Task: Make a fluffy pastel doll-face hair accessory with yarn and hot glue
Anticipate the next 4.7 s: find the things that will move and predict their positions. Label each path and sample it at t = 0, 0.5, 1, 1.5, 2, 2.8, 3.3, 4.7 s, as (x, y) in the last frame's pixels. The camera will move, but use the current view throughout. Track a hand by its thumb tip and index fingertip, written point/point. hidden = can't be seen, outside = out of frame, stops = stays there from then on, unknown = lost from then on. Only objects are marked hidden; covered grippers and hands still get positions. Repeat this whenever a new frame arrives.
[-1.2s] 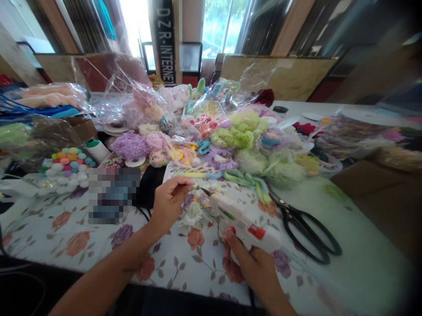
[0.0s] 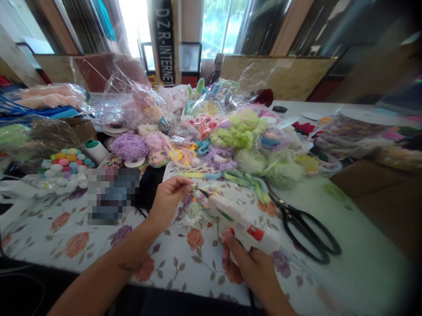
white hot glue gun: (237, 219) (237, 219) (237, 219) (237, 220) (293, 221) (363, 202) (354, 196) (354, 196)
tiny pastel embellishment: (194, 187) (195, 187) (195, 187) (196, 187) (182, 178) (186, 182) (184, 179) (184, 178)
doll face with pale green yarn hair: (202, 203) (202, 203) (202, 203) (202, 203) (202, 203) (202, 203) (202, 203) (213, 208)
left hand: (193, 185)/(191, 185) (194, 186)/(191, 185) (194, 187)/(192, 185) (195, 186)/(192, 185) (178, 179)/(175, 175) (182, 184)/(182, 178) (182, 181)/(181, 177) (182, 180)/(179, 176)
right hand: (220, 230)/(228, 258) (219, 230)/(228, 256) (220, 229)/(228, 258) (221, 227)/(228, 257) (255, 225)/(246, 230) (339, 205)/(344, 214) (321, 220)/(330, 229) (210, 203)/(211, 193)

